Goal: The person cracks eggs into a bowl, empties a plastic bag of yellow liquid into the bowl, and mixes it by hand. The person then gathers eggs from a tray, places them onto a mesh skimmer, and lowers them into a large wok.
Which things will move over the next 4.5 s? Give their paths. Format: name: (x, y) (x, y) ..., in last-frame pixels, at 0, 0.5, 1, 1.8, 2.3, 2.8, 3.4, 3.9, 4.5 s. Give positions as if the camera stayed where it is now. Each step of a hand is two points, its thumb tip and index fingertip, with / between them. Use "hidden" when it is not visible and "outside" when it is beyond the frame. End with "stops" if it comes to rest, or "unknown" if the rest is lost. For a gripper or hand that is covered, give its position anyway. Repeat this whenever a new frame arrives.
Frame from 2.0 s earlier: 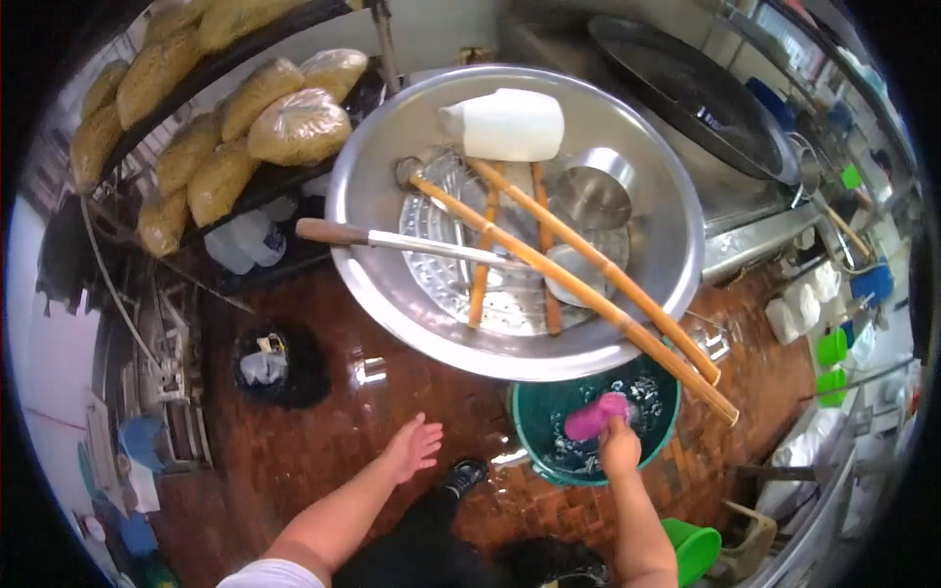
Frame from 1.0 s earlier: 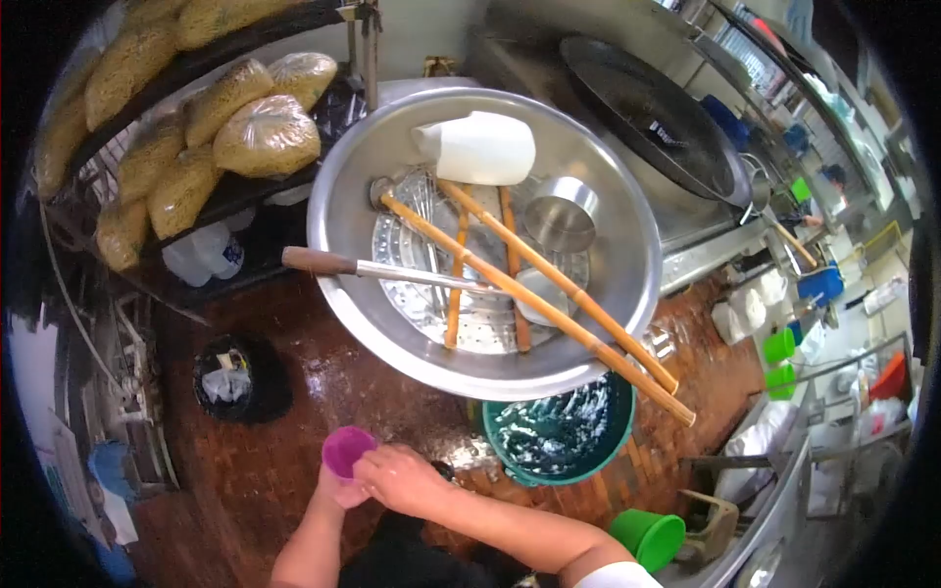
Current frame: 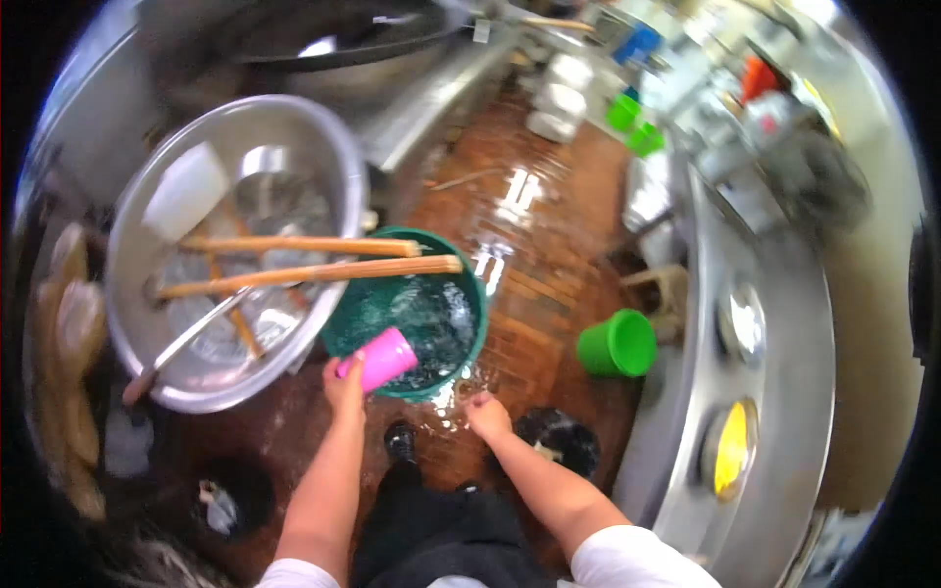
pink plastic cup: (379, 360) (515, 389) stops
left hand: (362, 358)/(340, 354) (442, 438)/(434, 409) (534, 464)/(526, 445) outside outside outside outside outside (698, 587)/outside
right hand: (459, 405)/(467, 407) (537, 480)/(540, 467) (565, 543)/(568, 528) outside outside outside outside outside outside

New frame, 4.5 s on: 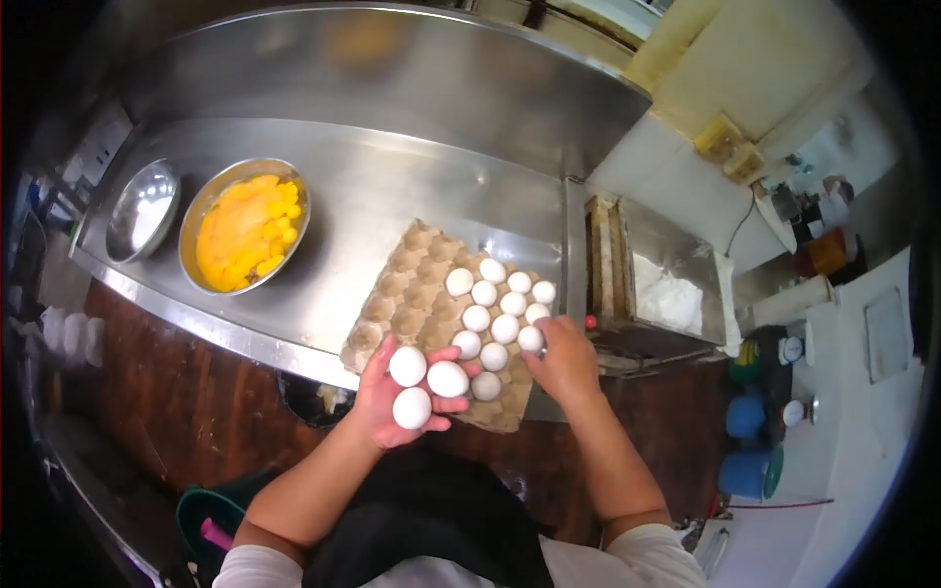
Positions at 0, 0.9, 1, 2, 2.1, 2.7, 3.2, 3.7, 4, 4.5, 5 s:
white egg: (447, 379) (428, 372) (433, 373) (410, 367) (410, 369) (406, 370) (409, 366) hidden hidden hidden hidden
white egg: (412, 409) (398, 414) (396, 416) (377, 411) (376, 414) (375, 414) (379, 411) (397, 407) (398, 415) (394, 425) (261, 478)
white egg: (407, 366) (385, 375) (388, 376) (365, 372) (365, 375) (363, 375) (367, 372) (387, 366) (386, 375) (382, 385) (234, 448)
white egg: (531, 340) (435, 405) (432, 405) (412, 401) (412, 402) (409, 403) (413, 399) (433, 401) (433, 409) (429, 417) (272, 465)
white egg: (504, 328) (504, 328) (504, 328) (504, 330) (504, 331) (525, 317) (494, 330) (457, 346) (453, 347) (441, 361) (232, 425)
white egg: (466, 344) (466, 344) (466, 344) (466, 344) (466, 344) (466, 344) (465, 346) (420, 367) (419, 372) (413, 378) (241, 438)
left hand: (385, 333)/(459, 351) (359, 349)/(428, 345) (360, 351)/(429, 347) (336, 351)/(402, 341) (336, 353)/(402, 342) (333, 356)/(400, 342) (334, 352)/(400, 339) (352, 342)/(429, 341) (354, 350)/(436, 353) (346, 363)/(422, 360) (204, 447)/(232, 430)
right hand: (530, 353)/(541, 328) (434, 423)/(442, 386) (427, 423)/(436, 386) (506, 342)/(511, 317) (508, 344)/(509, 318) (538, 292)/(506, 289) (468, 360)/(474, 336) (427, 378)/(423, 350) (429, 384)/(419, 359) (421, 400)/(401, 361) (233, 471)/(221, 428)

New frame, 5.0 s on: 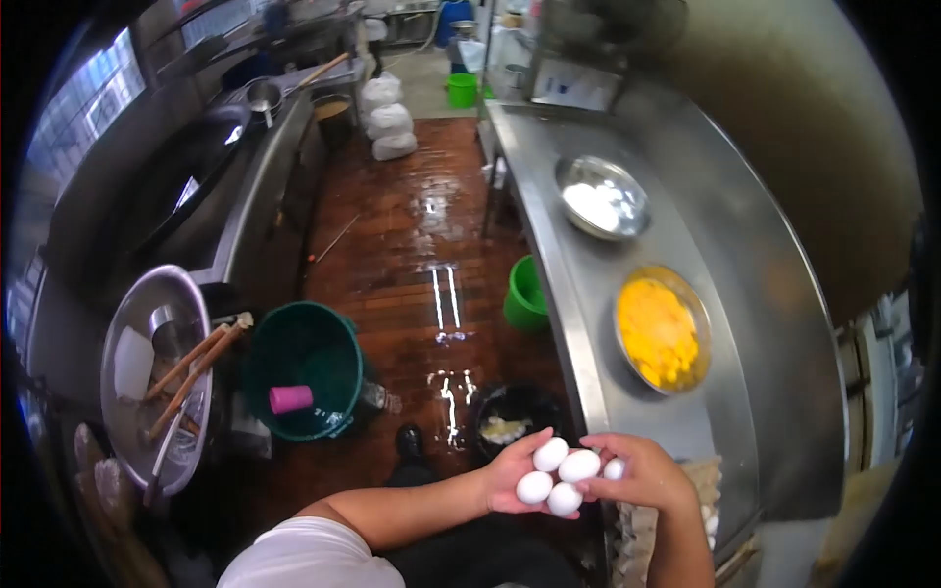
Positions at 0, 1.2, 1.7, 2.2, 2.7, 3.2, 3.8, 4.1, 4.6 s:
white egg: hidden hidden (315, 115) (238, 151) (233, 181) (239, 176) (258, 118) (272, 95) (277, 91)
white egg: (534, 488) (345, 168) (301, 136) (238, 163) (239, 181) (241, 178) (262, 118) (273, 96) (278, 93)
white egg: (550, 454) (341, 157) (296, 130) (227, 169) (227, 194) (228, 190) (248, 125) (261, 102) (267, 98)
white egg: (565, 498) (365, 159) (314, 124) (244, 152) (242, 175) (246, 172) (266, 116) (278, 93) (283, 90)
white egg: (615, 469) (367, 122) (320, 92) (225, 175) (206, 253) stops
white egg: (579, 466) (357, 146) (310, 123) (236, 161) (234, 189) (236, 184) (253, 124) (267, 101) (273, 97)
left hand: (546, 431)/(592, 460) (326, 152)/(365, 143) (284, 131)/(313, 114) (216, 177)/(233, 158) (217, 207)/(227, 190) (217, 201)/(231, 184) (238, 134)/(247, 119) (251, 110)/(262, 97) (257, 105)/(269, 94)
right hand: (582, 491)/(588, 450) (356, 133)/(351, 132) (310, 97)/(308, 101) (228, 176)/(223, 183) (212, 251)/(204, 255) (207, 221)/(202, 220) (323, 75)/(328, 76) (326, 92)/(333, 93) (315, 73)/(322, 72)

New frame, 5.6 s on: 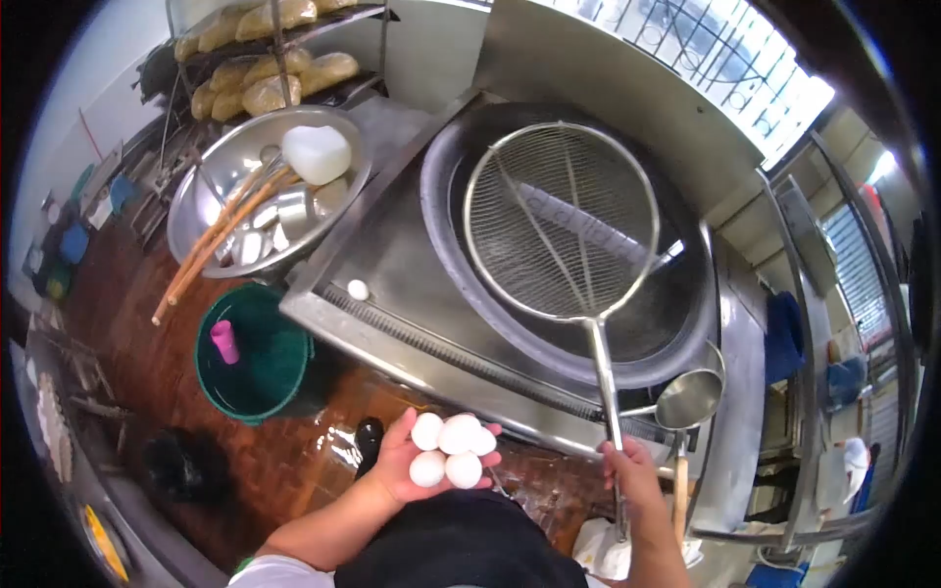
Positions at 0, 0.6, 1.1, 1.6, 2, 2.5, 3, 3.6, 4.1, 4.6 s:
white egg: (481, 441) (339, 336) (366, 333) (370, 343) (366, 347) (360, 352) (364, 344) (369, 335) (390, 277) (446, 262)
white egg: (428, 469) (289, 362) (322, 348) (330, 354) (345, 365) (340, 369) hidden hidden (357, 272) (417, 252)
white egg: (428, 432) (294, 325) (327, 317) (339, 325) (347, 333) (356, 334) (351, 326) (345, 315) (370, 249) (431, 232)
white egg: (463, 469) (320, 365) (351, 353) (357, 362) (374, 370) (364, 377) (368, 339) (351, 355) (370, 299) (425, 279)
white egg: (459, 435) (322, 329) (354, 322) (368, 332) (388, 343) (374, 321) (368, 312) (368, 307) (398, 252) (459, 238)
long-handled wire mesh skimmer: (560, 222) (394, 282) (352, 309) (344, 324) (343, 332) (340, 323) (343, 317) (348, 317) (386, 264) (448, 245)
left hand: (407, 405)/(479, 418) (279, 299)/(341, 315) (318, 291)/(368, 316) (337, 300)/(376, 328) (352, 313)/(381, 332) (353, 316)/(366, 334) (384, 358)/(359, 325) (362, 328)/(343, 302) (293, 269)/(294, 265) (359, 293)/(362, 281)
right hand: (605, 447)/(606, 458) (467, 478)/(481, 491) (456, 494)/(475, 504) (460, 493)/(484, 497) (460, 492)/(484, 496) (462, 488)/(475, 489) (470, 484)/(481, 487) (476, 484)/(485, 490) (490, 464)/(500, 477) (513, 468)/(515, 482)

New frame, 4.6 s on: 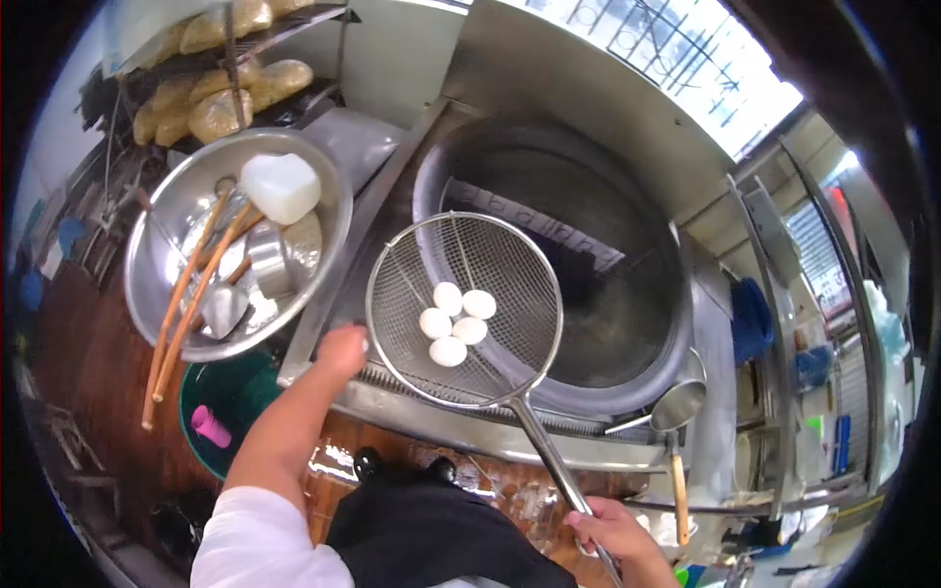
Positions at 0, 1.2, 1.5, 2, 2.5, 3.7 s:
white egg: (469, 331) (531, 312) (573, 284) (586, 278) (594, 279) (591, 287)
white egg: (435, 322) (503, 302) (554, 268) (574, 261) (582, 270) (574, 281)
white egg: (448, 298) (519, 288) (569, 265) (588, 266) (595, 267) (590, 277)
white egg: (448, 351) (538, 334) (572, 300) (581, 289) (588, 288) (599, 297)
white egg: (362, 345) (511, 325) (553, 286) (572, 273) (582, 278) (581, 297)
white egg: (479, 304) (544, 294) (586, 276) (600, 279) (610, 282) (603, 286)
long-handled wire mesh skimmer: (465, 309) (535, 295) (580, 270) (598, 268) (602, 272) (592, 290)
left hand: (360, 354)/(360, 339) (523, 337)/(514, 290) (529, 487)/(530, 489) (574, 447)/(570, 458) (564, 427)/(558, 437) (569, 402)/(562, 417)
right hand: (570, 518)/(571, 526) (582, 498)/(585, 504) (578, 436)/(584, 445) (552, 375)/(557, 390) (587, 401)/(574, 400) (593, 451)/(584, 447)

